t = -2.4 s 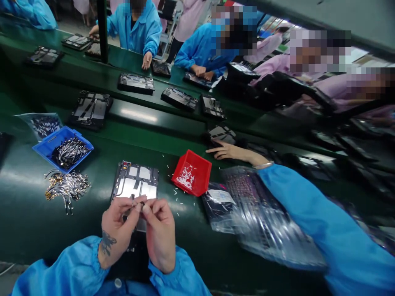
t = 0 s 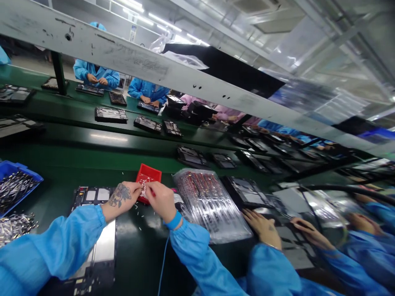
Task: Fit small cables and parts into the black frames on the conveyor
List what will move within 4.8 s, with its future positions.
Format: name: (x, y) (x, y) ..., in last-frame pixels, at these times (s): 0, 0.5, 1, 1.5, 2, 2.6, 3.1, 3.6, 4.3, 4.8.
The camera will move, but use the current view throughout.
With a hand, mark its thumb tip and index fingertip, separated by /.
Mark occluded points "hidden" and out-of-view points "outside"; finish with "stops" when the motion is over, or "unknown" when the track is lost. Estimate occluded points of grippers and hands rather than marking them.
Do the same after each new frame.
thin black cable: (143, 187) (144, 184) (144, 189) (127, 180) (91, 217) (72, 222) (72, 225) (73, 222) (81, 216) (82, 215)
left hand: (140, 189)/(145, 191) (142, 188)/(145, 193) (139, 192)/(144, 195) (129, 183)/(131, 183) (86, 223)/(82, 231) (64, 223)/(64, 222) (69, 225)/(64, 226) (67, 226)/(68, 227) (65, 227)/(81, 219) (65, 227)/(81, 219)
right hand: (149, 185)/(145, 186) (146, 181)/(147, 187) (148, 186)/(146, 188) (124, 194)/(125, 194) (89, 218)/(100, 225) (74, 222)/(81, 229) (75, 222)/(80, 230) (72, 214)/(74, 213) (83, 209)/(82, 212) (84, 207)/(88, 207)

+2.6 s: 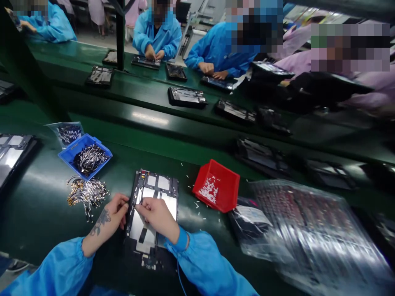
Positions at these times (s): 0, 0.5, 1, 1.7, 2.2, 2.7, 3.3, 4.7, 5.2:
black tablet frame with silver plates: (151, 219) (151, 219) (151, 219) (151, 219) (151, 219) (151, 219) (151, 219) (147, 126) (138, 123)
thin black cable: (134, 204) (134, 206) (136, 205) (142, 201) (142, 200) (143, 196) (140, 200) hidden hidden
left hand: (129, 203)/(128, 201) (133, 207)/(128, 206) (132, 208)/(133, 209) (130, 207)/(143, 205) (130, 207)/(143, 205) (131, 206)/(143, 205) (126, 206)/(133, 200) (145, 145)/(142, 133) (91, 178)/(91, 173)
right hand: (137, 205)/(144, 215) (138, 205)/(143, 216) (137, 199)/(138, 197) (144, 195)/(144, 198) (145, 194)/(150, 195) (149, 185)/(152, 187) (138, 226)/(134, 212) unknown

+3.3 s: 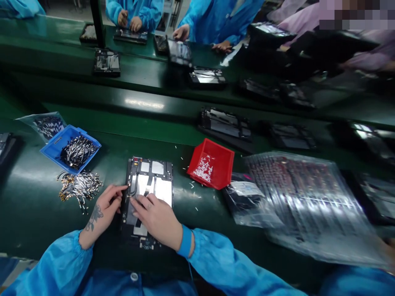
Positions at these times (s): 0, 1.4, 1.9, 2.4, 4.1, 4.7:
black tablet frame with silver plates: (148, 202) (141, 108) (81, 104) stops
black tablet frame with silver plates: (225, 127) hidden hidden (167, 162) (154, 189) (154, 189)
thin black cable: hidden hidden hidden hidden (39, 209) (169, 205)
left hand: (120, 195)/(127, 188) (137, 131)/(132, 119) (76, 172)/(78, 167) (64, 195)/(65, 196) (32, 220)/(35, 220) (170, 224)/(161, 223)

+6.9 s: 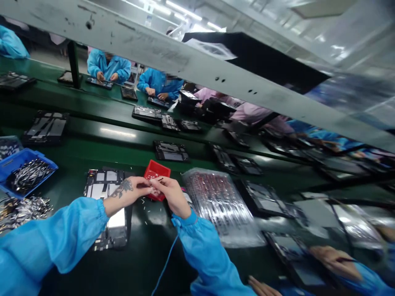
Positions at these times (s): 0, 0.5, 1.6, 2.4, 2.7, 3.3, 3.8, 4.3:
thin black cable: (151, 183) (152, 179) (151, 176) (125, 178) (98, 208) (87, 200) (88, 196) (90, 197)
left hand: (152, 191)/(152, 188) (150, 180)/(154, 181) (149, 179)/(153, 181) (126, 172)/(127, 170) (93, 218)/(92, 228) (81, 202)/(84, 197) (84, 204)/(84, 194) (82, 202)/(88, 199)
right hand: (150, 179)/(151, 184) (156, 182)/(150, 179) (153, 180)/(148, 178) (122, 180)/(124, 190) (95, 212)/(103, 219) (90, 199)/(94, 206) (91, 197)/(91, 199) (94, 189)/(95, 192)

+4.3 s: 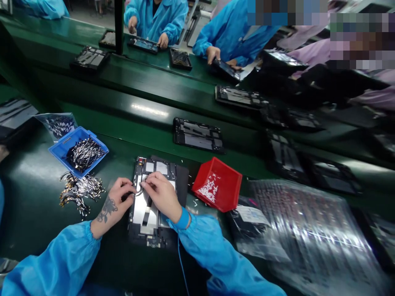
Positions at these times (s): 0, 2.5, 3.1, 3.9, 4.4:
black tablet frame with silver plates: (154, 202) (156, 166) (157, 120) (141, 119) (141, 119)
black tablet frame with silver plates: (197, 135) (193, 113) (180, 222) (158, 230) (158, 230)
thin black cable: hidden hidden hidden (75, 180) (50, 182)
left hand: (130, 195)/(136, 193) (137, 187)/(154, 175) (143, 141)/(151, 121) (75, 184)/(75, 182) (52, 192)/(54, 195)
right hand: (143, 184)/(144, 188) (226, 109)/(224, 115) (212, 191)/(204, 185) (213, 202)/(218, 195) (214, 213)/(212, 208)

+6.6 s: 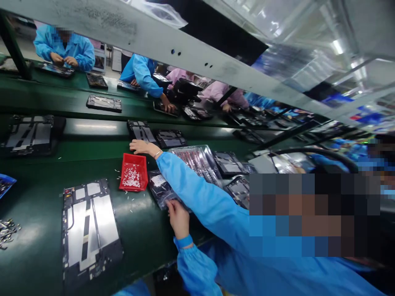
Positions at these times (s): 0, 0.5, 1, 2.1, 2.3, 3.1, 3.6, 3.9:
thin black cable: hidden hidden hidden (124, 202) (127, 200) (120, 184) (130, 185) (142, 175)

